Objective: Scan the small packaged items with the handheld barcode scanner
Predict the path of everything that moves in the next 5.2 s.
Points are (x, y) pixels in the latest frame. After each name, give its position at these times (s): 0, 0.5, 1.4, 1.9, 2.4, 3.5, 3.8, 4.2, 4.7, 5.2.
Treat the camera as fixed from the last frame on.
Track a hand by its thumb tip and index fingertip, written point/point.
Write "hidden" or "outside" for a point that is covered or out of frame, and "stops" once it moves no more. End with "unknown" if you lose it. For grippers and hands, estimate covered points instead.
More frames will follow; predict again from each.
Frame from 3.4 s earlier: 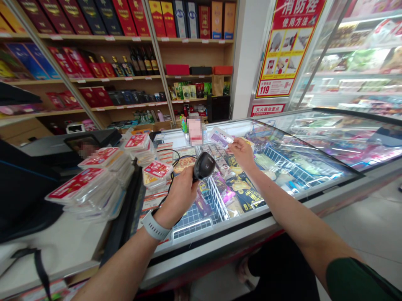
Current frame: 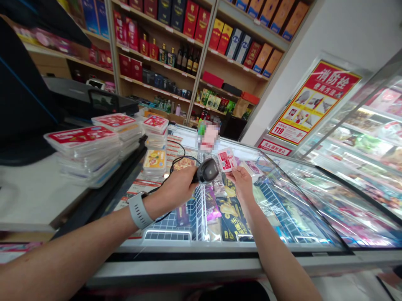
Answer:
red label pack: (226, 161) (226, 160) (231, 158) (255, 166) (246, 168) (254, 166) stops
yellow label pack: (155, 160) (155, 160) (155, 160) (155, 160) (155, 160) (171, 161) (194, 163) (220, 165) (225, 162) (223, 161)
purple label pack: hidden hidden hidden hidden hidden (159, 163) (166, 164) (176, 166) stops
right hand: (233, 168)/(233, 169) (232, 168)/(232, 168) (239, 166)/(239, 166) (263, 172)/(262, 168) (247, 169)/(247, 160) (175, 171)/(174, 164) unknown

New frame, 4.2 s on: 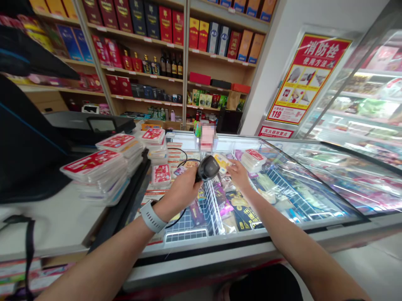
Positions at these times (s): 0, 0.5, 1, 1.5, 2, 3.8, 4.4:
yellow label pack: (222, 161) (225, 157) (223, 158) (222, 158) (240, 157) (239, 166) hidden
purple label pack: (180, 171) (180, 171) (180, 171) (180, 171) (180, 171) (209, 157) (229, 158)
right hand: (226, 167)/(228, 161) (232, 162)/(234, 160) (229, 164)/(231, 160) (228, 164)/(230, 161) (242, 167)/(241, 164) (224, 156)/(218, 161) (238, 156)/(229, 158)

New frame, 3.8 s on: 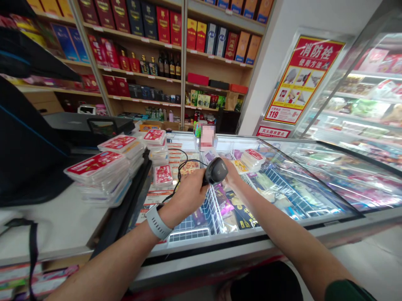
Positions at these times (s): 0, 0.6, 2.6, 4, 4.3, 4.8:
black handheld barcode scanner: (215, 171) (213, 170) (214, 171) (218, 176) (216, 173) (208, 166)
purple label pack: (210, 157) (230, 158) (243, 166) (243, 166) (243, 166) hidden
red patterned label pack: (163, 174) (163, 174) (163, 174) hidden (202, 158) (221, 155)
left hand: (207, 185)/(209, 176) (204, 183)/(206, 174) (205, 185)/(207, 176) (209, 189)/(212, 179) (207, 186)/(210, 177) (201, 179)/(202, 172)
right hand: (225, 156)/(219, 161) (238, 156)/(229, 158) (222, 169)/(220, 161) unknown

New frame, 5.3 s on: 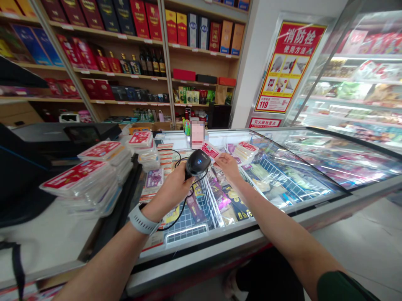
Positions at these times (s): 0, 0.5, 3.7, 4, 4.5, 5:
black handheld barcode scanner: (197, 163) (198, 164) (208, 168) (207, 170) (198, 164) (198, 165)
red patterned label pack: (210, 151) (234, 152) (235, 156) stops
purple label pack: (154, 179) (154, 179) hidden (201, 153) (210, 150) (211, 150)
left hand: (192, 177)/(193, 169) (192, 177)/(193, 170) (200, 185)/(202, 177) (200, 185)/(201, 175) (193, 177)/(194, 170) (193, 178)/(192, 170)
right hand: (214, 159)/(216, 159) (240, 156)/(238, 153) unknown

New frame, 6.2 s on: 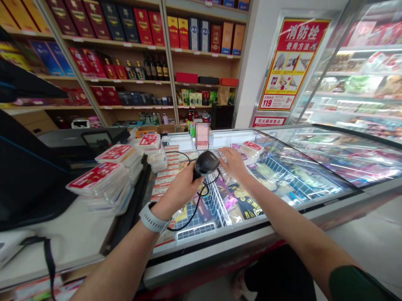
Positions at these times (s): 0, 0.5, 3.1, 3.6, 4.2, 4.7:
black handheld barcode scanner: (206, 164) (209, 163) (215, 168) (216, 168) (208, 165) (208, 165)
red and white label pack: (149, 140) (149, 140) hidden (181, 149) (222, 149) (221, 149)
stack of small clear packs: (156, 157) (156, 157) hidden (166, 165) stops
left hand: (201, 177)/(202, 169) (203, 178)/(205, 169) (209, 183)/(212, 174) (209, 184)/(212, 175) (204, 179)/(205, 171) (203, 178)/(203, 173)

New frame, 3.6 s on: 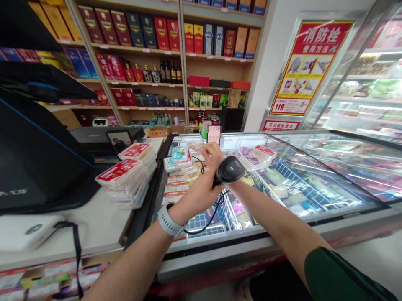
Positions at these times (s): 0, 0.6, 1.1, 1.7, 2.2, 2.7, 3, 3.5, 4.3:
black handheld barcode scanner: (229, 171) (221, 167) (220, 167) (221, 168) (220, 165) (221, 167) (221, 167) (223, 168) (229, 171)
red and white label pack: (196, 150) (235, 152) (234, 152) (234, 153) (235, 151) (235, 150) (252, 154) stops
left hand: (223, 185)/(225, 177) (216, 180)/(217, 172) (216, 180)/(216, 174) (217, 181)/(217, 173) (217, 179)/(216, 174) (217, 179)/(216, 173) (216, 179)/(216, 172) (218, 181)/(220, 170) (222, 186)/(225, 176)
right hand: (200, 151)/(198, 147) (240, 157)/(240, 157) (239, 158)/(238, 157) (239, 158)/(239, 158) (239, 158)/(239, 158) (241, 156)/(241, 156) (258, 156)/(257, 152) (260, 162)/(254, 155) (187, 165)/(182, 159)

